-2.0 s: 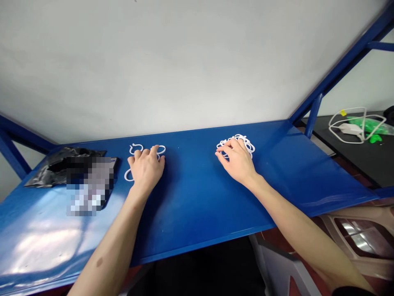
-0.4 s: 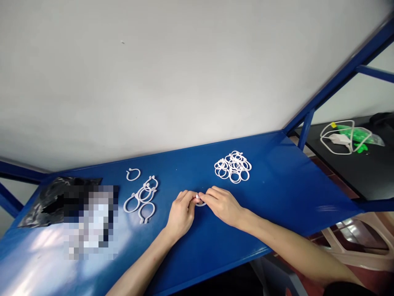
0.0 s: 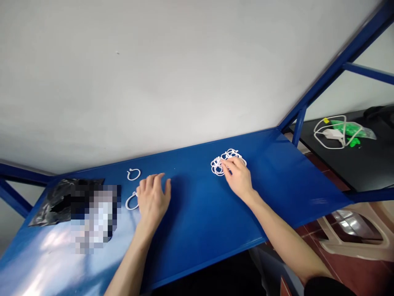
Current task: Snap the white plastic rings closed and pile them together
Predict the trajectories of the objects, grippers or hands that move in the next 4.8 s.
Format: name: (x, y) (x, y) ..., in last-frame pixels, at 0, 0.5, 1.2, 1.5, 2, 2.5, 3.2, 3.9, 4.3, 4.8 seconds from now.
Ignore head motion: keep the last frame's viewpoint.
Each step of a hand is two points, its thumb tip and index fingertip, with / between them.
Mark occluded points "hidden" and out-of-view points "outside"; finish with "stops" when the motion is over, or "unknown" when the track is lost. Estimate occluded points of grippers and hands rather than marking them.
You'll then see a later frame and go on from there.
white plastic ring: hidden hidden (180, 181) (193, 187) (198, 181) (200, 193) (207, 192) (194, 191) (196, 191) (197, 194)
white plastic ring: hidden hidden (181, 183) (193, 189) (200, 177) (200, 198) (215, 197) hidden hidden hidden
white plastic ring: hidden hidden (182, 184) (188, 192) (182, 191) (163, 182) stops
left hand: (169, 179)/(164, 175) (158, 182)/(157, 178) (176, 182)/(177, 177) (187, 186)/(190, 183) (181, 183)/(183, 185) (186, 190)/(188, 180) (204, 198)/(205, 193) (191, 192)/(191, 193) (194, 190)/(197, 189) (193, 192)/(198, 191)
right hand: (223, 164)/(219, 162) (230, 159)/(229, 158) (199, 191)/(193, 184) (198, 191)/(196, 188) (201, 188)/(201, 188) (202, 186)/(202, 186) (201, 188)/(204, 188) (202, 194)/(195, 191) (202, 192)/(198, 188) (201, 194)/(196, 195)

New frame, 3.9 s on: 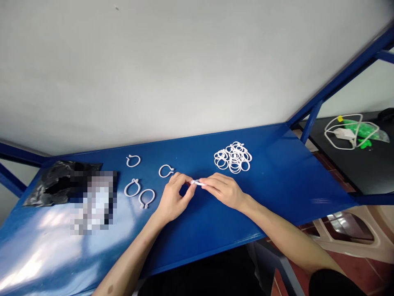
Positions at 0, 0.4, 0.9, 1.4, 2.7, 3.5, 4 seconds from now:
white plastic ring: (198, 183) (200, 182) (201, 186) (239, 151) hidden hidden hidden
white plastic ring: hidden hidden hidden (215, 192) (203, 193) (199, 187) (198, 188)
left hand: (194, 183)/(194, 184) (197, 181)/(199, 180) (196, 184)/(200, 182) (212, 199)/(214, 196) (203, 189)/(206, 184) (196, 184)/(197, 178) (194, 183)/(197, 183)
right hand: (205, 186)/(198, 182) (205, 184)/(201, 180) (204, 186)/(199, 187) (237, 151)/(236, 149) (202, 186)/(202, 191) (205, 185)/(199, 182) (204, 188)/(195, 187)

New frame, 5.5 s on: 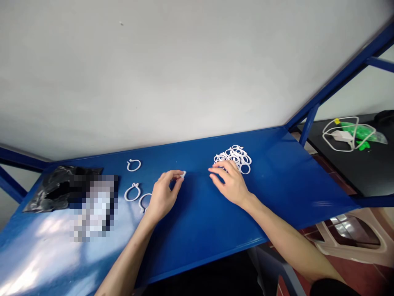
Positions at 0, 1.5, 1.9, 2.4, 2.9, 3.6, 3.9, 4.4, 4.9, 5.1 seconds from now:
white plastic ring: (179, 177) (201, 198) (207, 187) (229, 151) hidden hidden hidden hidden hidden hidden
white plastic ring: (134, 165) (134, 165) (134, 165) (134, 165) (145, 170) (198, 189) (195, 186) (193, 183) (197, 192) (196, 194)
left hand: (182, 178)/(183, 175) (199, 190)/(199, 193) (192, 186)/(191, 184) (152, 171)/(145, 163) (151, 173)/(149, 173) (197, 185)/(196, 188) (196, 185)/(196, 186) (195, 183)/(194, 189) (196, 184)/(198, 185) (196, 185)/(200, 192)
right hand: (212, 174)/(208, 170) (203, 195)/(197, 197) (206, 181)/(204, 182) (224, 149)/(226, 152) (225, 152)/(225, 153) (200, 186)/(195, 184) (203, 184)/(196, 179) (202, 187)/(197, 184) (203, 187)/(198, 187) (202, 188)/(197, 188)

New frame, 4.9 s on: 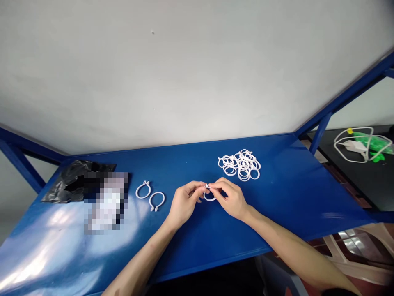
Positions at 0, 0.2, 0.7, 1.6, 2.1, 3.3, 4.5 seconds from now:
white plastic ring: (209, 194) (208, 195) (210, 197) (234, 163) hidden hidden hidden
white plastic ring: (143, 191) (143, 191) (143, 191) (159, 185) (167, 181) (208, 191) (209, 199)
left hand: (206, 186)/(207, 187) (206, 187)/(209, 195) (205, 190)/(210, 197) (158, 172)/(150, 167) (167, 173)/(169, 170) (205, 188)/(203, 184) (204, 192)/(203, 195)
right hand: (213, 189)/(208, 189) (212, 190)/(206, 190) (212, 193)/(207, 197) (229, 160)/(229, 160) (227, 167)/(226, 165) (209, 187)/(206, 187) (207, 195)/(203, 197)

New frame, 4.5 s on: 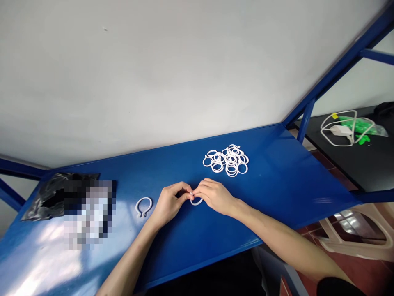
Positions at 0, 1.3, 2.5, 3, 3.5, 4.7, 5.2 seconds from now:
white plastic ring: (144, 206) (187, 191) (191, 191) (193, 193) (196, 189) hidden hidden
left hand: (192, 192)/(192, 195) (183, 186)/(177, 196) (189, 189)/(193, 190) (189, 192)/(192, 196) (193, 190)/(193, 191) (189, 187)/(190, 187) (184, 183)/(183, 176)
right hand: (195, 194)/(192, 197) (194, 192)/(191, 188) (196, 192)/(191, 193) (198, 192)/(191, 195) (198, 185)/(194, 187) (224, 151)/(221, 148) (196, 186)/(193, 182)

